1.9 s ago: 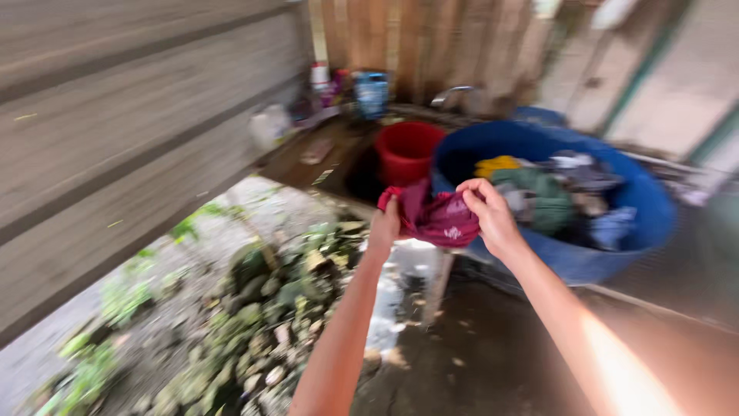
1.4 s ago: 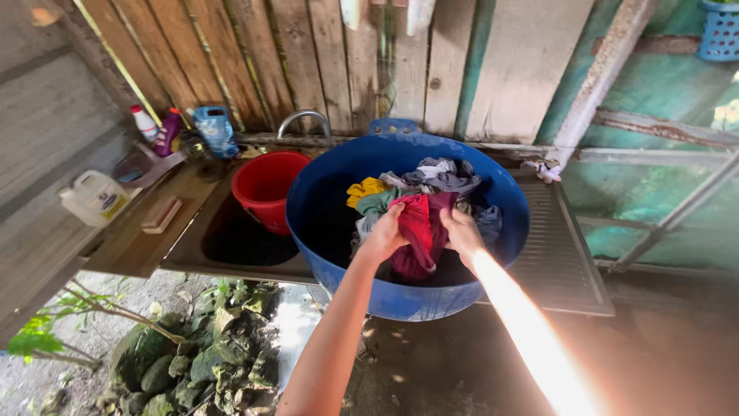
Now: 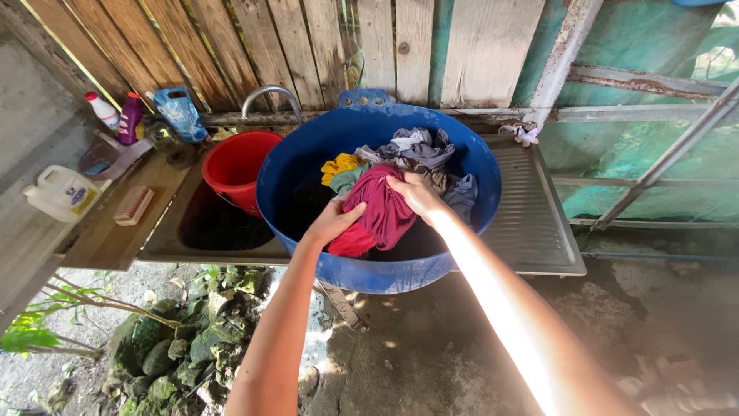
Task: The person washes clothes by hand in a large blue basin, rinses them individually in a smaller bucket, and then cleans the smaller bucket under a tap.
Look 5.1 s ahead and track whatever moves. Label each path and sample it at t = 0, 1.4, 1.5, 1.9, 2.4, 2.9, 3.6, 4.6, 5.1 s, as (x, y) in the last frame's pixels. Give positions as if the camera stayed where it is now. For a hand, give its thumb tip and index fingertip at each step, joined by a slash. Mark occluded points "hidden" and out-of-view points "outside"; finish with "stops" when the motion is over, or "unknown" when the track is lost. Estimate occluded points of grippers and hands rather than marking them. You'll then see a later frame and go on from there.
maroon and red garment: (375, 210) (360, 224) (383, 230) (391, 201) (410, 183) (411, 154) (328, 161) (338, 152) hidden
left hand: (365, 204)/(366, 197) (337, 179)/(322, 178) (363, 208)/(337, 186) (342, 210)/(328, 195) (288, 202)/(284, 209) (319, 196)/(318, 198) (284, 160)/(283, 160) (177, 355)/(182, 345) outside
right hand: (390, 177)/(382, 179) (392, 235)/(401, 208) (393, 211)/(396, 209) (424, 166)/(420, 165) (440, 165)/(435, 158) (444, 138)/(426, 129) (374, 170)/(374, 164) (194, 319)/(192, 311) outside

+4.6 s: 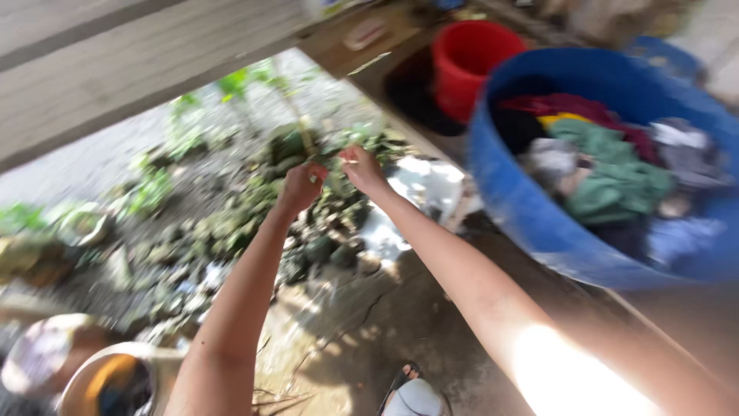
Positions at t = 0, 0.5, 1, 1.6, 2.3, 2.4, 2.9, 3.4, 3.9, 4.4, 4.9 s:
black garment: hidden hidden (212, 377) (212, 377) (174, 388) (166, 395) (170, 375) (133, 386) (136, 367) (139, 370) (137, 398)
left hand: (318, 181)/(325, 178) (172, 393)/(175, 380) outside (209, 405)/(200, 395) (155, 399)/(154, 397) (154, 406)/(139, 404) (167, 414)/(146, 411) (119, 405)/(107, 401) (148, 387)/(105, 399) (145, 395)/(114, 391) (113, 414)/(126, 392)
right hand: (343, 165)/(345, 159) (217, 313)/(212, 302) (215, 376)/(201, 374) (212, 386)/(196, 382) (169, 395)/(167, 392) (155, 398)/(155, 398) (107, 386)/(99, 393) (138, 411)/(104, 392) (123, 353)/(116, 362) (115, 343)/(111, 361) (113, 392)/(110, 393)

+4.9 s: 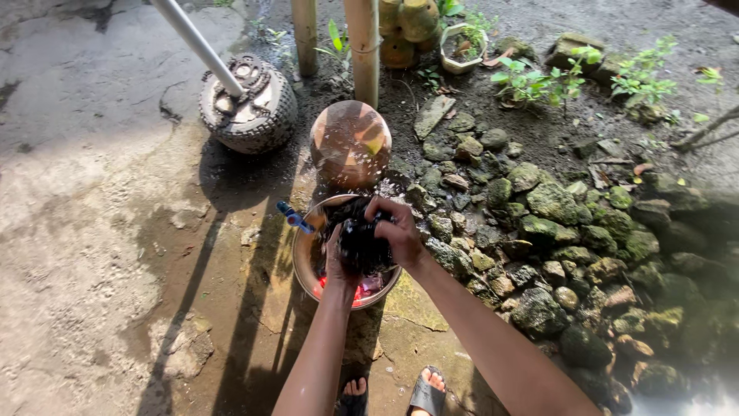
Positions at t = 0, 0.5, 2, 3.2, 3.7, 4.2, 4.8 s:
black garment: (361, 237) (390, 211) outside stops
red and white garment: (356, 291) (356, 291) (356, 291) (356, 291) (349, 273) (363, 252) (371, 241)
left hand: (338, 220)/(358, 215) (386, 191)/(381, 188) outside (336, 277)/(339, 265) (338, 263)/(335, 248) (348, 267)/(340, 247) (373, 284)/(358, 252)
right hand: (376, 230)/(373, 225) (426, 190)/(409, 186) outside (370, 280)/(369, 255) (349, 272)/(349, 271) (379, 229)/(371, 232) (383, 222)/(383, 215)

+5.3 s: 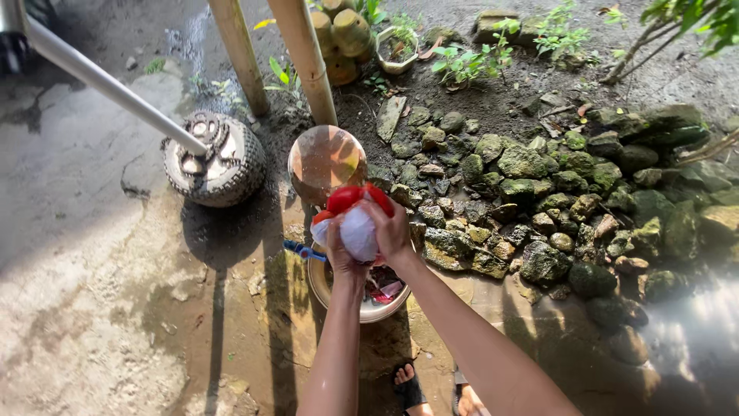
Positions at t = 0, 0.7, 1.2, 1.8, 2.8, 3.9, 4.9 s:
red and white garment: (353, 224) (567, 239) outside hidden hidden hidden hidden
dark gray garment with blue trim: (338, 250) (338, 250) (338, 250) (338, 250) (338, 250) (339, 277) (362, 290)
left hand: (337, 221)/(343, 210) (558, 206)/(543, 218) outside outside (340, 298)/(343, 287) (336, 284)/(344, 298) (350, 277)/(354, 275)
right hand: (369, 202)/(360, 197) (602, 237)/(570, 224) unknown

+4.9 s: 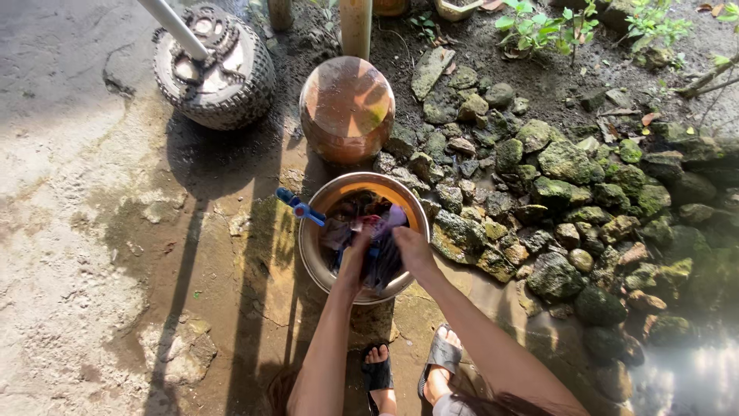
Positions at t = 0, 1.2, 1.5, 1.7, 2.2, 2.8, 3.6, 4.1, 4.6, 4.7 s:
dark gray garment with blue trim: (379, 254) (376, 238) (386, 224) (395, 226) (383, 226) (360, 234) (371, 228) (384, 227) (367, 211) (372, 209)
left hand: (366, 237)/(369, 235) (363, 216)/(361, 217) (367, 217)/(368, 201) (376, 243)/(373, 225) (381, 260)/(351, 231) (327, 221)/(340, 213) (331, 230)/(337, 222) (338, 244)/(316, 226) (344, 232)/(349, 214) (320, 223)/(330, 209)
right hand: (394, 229)/(392, 231) (387, 261)/(391, 252) (381, 237)/(381, 235) (417, 207)/(399, 209) (399, 202)/(388, 214) (382, 262)/(390, 231) (397, 214)/(388, 218) (407, 203)/(395, 206) (419, 176)/(391, 186) (428, 170)/(404, 183)

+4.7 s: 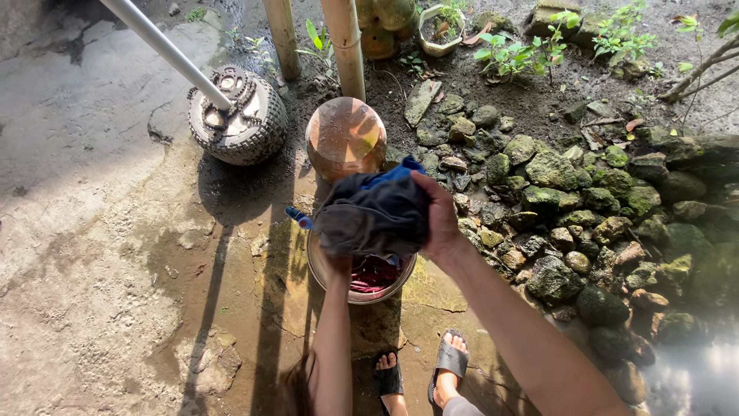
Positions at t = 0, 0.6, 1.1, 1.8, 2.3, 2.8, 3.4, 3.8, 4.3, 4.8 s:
dark gray garment with blue trim: (372, 215) (376, 236) (369, 211) (534, 206) outside outside hidden hidden hidden hidden
left hand: (328, 232)/(337, 220) (348, 246)/(338, 221) (336, 219)/(353, 213) (535, 158)/(535, 172) unknown
right hand: (414, 174)/(395, 187) (421, 203)/(402, 203) (402, 198)/(383, 201) (609, 210)/(563, 195) unknown

